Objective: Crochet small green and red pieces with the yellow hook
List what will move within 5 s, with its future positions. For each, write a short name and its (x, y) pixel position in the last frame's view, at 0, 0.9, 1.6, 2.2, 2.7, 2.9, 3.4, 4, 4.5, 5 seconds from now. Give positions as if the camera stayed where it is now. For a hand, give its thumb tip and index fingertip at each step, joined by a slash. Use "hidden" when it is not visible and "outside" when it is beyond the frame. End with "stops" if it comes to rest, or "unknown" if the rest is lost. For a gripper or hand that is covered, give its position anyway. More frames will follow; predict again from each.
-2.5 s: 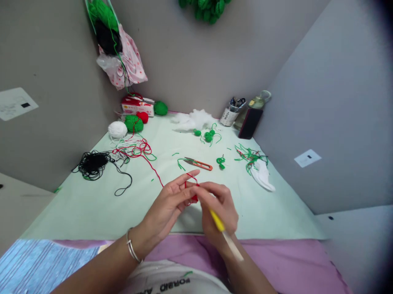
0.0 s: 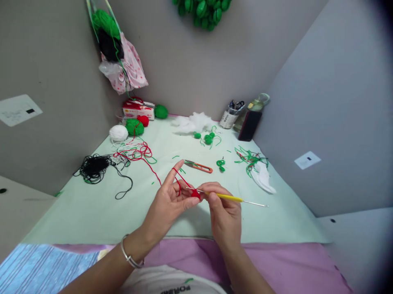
yellow crochet hook: (226, 197) (225, 194) (239, 195) (235, 201) (234, 200) (231, 199) (228, 199) stops
small red crochet piece: (196, 195) (198, 197) (230, 215) (223, 224) (223, 222) (220, 222) (217, 222) stops
loose red yarn: (180, 179) (184, 180) (167, 201) (176, 203) stops
loose white yarn: (125, 153) (125, 153) (125, 153) (123, 152) (99, 125) (111, 110) (139, 148) (126, 144) (78, 120) (120, 145)
left hand: (202, 196)/(179, 161) (204, 197)/(188, 165) (159, 187)/(160, 188) (126, 158)/(126, 160) (94, 114)/(93, 118) (117, 104)/(113, 106) (141, 148)/(137, 152) (126, 143)/(124, 145) (67, 107)/(70, 108) (127, 126)/(132, 127)
right hand: (209, 193)/(203, 191) (207, 189)/(201, 187) (228, 201)/(226, 202) (225, 211)/(224, 213) (223, 211)/(221, 212) (221, 209)/(218, 211) (219, 210)/(218, 211) stops

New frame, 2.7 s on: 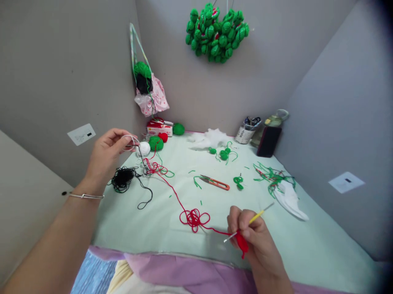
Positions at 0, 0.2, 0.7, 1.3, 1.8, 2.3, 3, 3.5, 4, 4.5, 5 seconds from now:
yellow crochet hook: (253, 220) (250, 219) (246, 219) (246, 219) (246, 219) (245, 218) (240, 222) (244, 223) (235, 220) stops
small red crochet piece: (242, 243) (239, 242) (236, 241) (236, 241) (236, 242) (234, 240) (231, 247) (235, 247) (227, 244) stops
loose white yarn: (135, 145) (146, 134) (161, 163) (150, 158) (119, 140) (146, 160) (182, 163) (162, 160) (141, 169) (151, 162) (154, 154)
left hand: (133, 137)/(132, 140) (151, 130)/(148, 131) (163, 163)/(160, 166) (150, 158)/(148, 159) (115, 132)/(115, 131) (154, 144)/(157, 145) (229, 142)/(234, 146) (167, 161)/(166, 156) (141, 172)/(140, 173) (154, 158)/(151, 162) (157, 150)/(159, 155)
right hand: (242, 230)/(240, 231) (239, 228)/(237, 230) (237, 229)/(237, 230) (237, 229)/(236, 230) (237, 228)/(236, 229) (236, 229)/(234, 229) (232, 233)/(230, 235) (235, 234)/(234, 236) (226, 233)/(224, 235) stops

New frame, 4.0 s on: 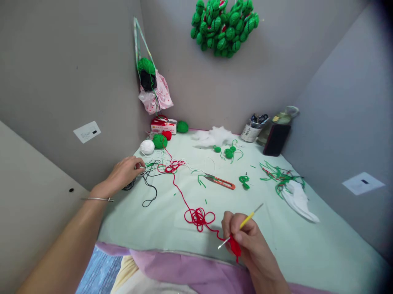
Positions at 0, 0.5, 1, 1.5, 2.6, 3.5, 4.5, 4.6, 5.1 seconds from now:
yellow crochet hook: (244, 222) (243, 222) (244, 222) (244, 222) (241, 220) (248, 221) (240, 202) stops
small red crochet piece: (235, 247) (234, 245) (235, 246) (235, 245) (232, 243) (241, 244) (233, 218) (233, 222) (230, 220)
loose white yarn: (146, 167) (156, 160) (159, 152) (168, 166) (170, 146) (223, 140) (222, 213) (223, 214) (226, 196)
left hand: (146, 170)/(145, 170) (159, 156)/(156, 160) (162, 148)/(164, 153) (170, 168)/(170, 164) (176, 127)/(176, 127) (244, 123)/(239, 129) (218, 187)/(226, 189) (224, 186)/(238, 187) (228, 200)/(237, 200)
right hand: (235, 235)/(233, 236) (236, 234)/(234, 235) (236, 233)/(234, 235) (235, 233)/(233, 235) (233, 231)/(230, 233) (242, 230)/(238, 229) (229, 206)/(226, 207) (230, 209)/(226, 211) (228, 208)/(225, 210)

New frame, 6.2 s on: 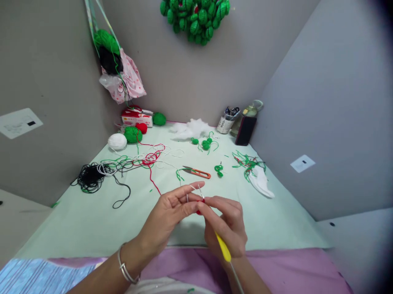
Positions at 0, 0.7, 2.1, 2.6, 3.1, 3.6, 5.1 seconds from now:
yellow crochet hook: (222, 245) (240, 199) (231, 197) (232, 195) (230, 191) (238, 199) (222, 197)
small red crochet piece: (200, 208) (192, 204) (194, 200) (192, 199) (192, 202) (193, 204) (204, 206)
loose white yarn: (198, 189) (189, 189) (190, 186) (187, 185) (186, 185) (186, 188) (183, 185)
left hand: (202, 200)/(203, 182) (198, 194)/(201, 182) (203, 202)/(201, 181) (197, 196)/(197, 182) (195, 194)/(199, 183) (195, 199)/(197, 185) (189, 197)/(198, 182)
right hand: (207, 208)/(197, 205) (221, 195)/(214, 196) (210, 192)/(203, 193) (213, 192)/(207, 193) (216, 190)/(210, 193) (219, 196)/(210, 200) (207, 200)/(205, 200)

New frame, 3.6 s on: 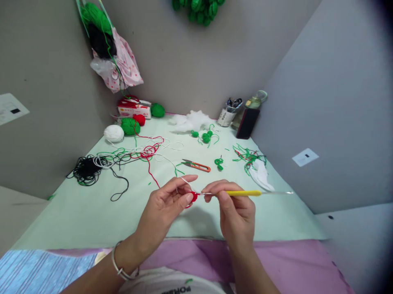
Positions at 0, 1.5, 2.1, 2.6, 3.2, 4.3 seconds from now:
yellow crochet hook: (241, 194) (224, 191) (229, 193) (231, 192) (229, 190) (237, 198)
small red crochet piece: (193, 198) (204, 200) (205, 200) (207, 196) (207, 197) (210, 206)
loose red yarn: (179, 210) (179, 210) (179, 210) (179, 210) (179, 210) (189, 203)
loose white yarn: (185, 181) (182, 178) (198, 183) (188, 177) (186, 176) (194, 176)
left hand: (195, 193)/(197, 178) (188, 191)/(198, 176) (200, 188)/(210, 180) (199, 193)/(202, 177) (196, 193)/(199, 176) (201, 182)/(208, 176)
right hand: (220, 189)/(211, 194) (207, 194)/(205, 194) (209, 196)/(207, 196) (210, 192)/(210, 192) (210, 192)/(211, 192) (210, 202)/(213, 202)

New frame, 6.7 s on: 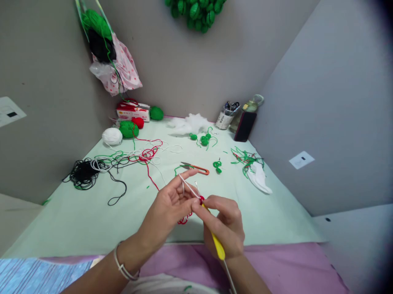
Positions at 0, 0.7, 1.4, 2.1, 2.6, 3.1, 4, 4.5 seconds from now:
yellow crochet hook: (218, 243) (236, 196) (230, 203) (227, 199) (229, 190) (239, 214) (229, 203) (230, 199)
small red crochet piece: (201, 201) (192, 206) (196, 203) (195, 202) (192, 204) (191, 203) (190, 202) (199, 206)
left hand: (202, 197)/(198, 172) (194, 200)/(194, 177) (199, 200)/(198, 178) (200, 200)/(199, 180) (196, 201)/(199, 183) (195, 199)/(197, 183) (206, 211)/(205, 181) (196, 205)/(205, 191)
right hand: (202, 211)/(195, 205) (220, 195)/(211, 198) (207, 196)/(201, 196) (209, 194)/(203, 194) (217, 189)/(209, 195) (213, 204)/(202, 204) (208, 199)/(198, 200) (218, 200)/(209, 203)

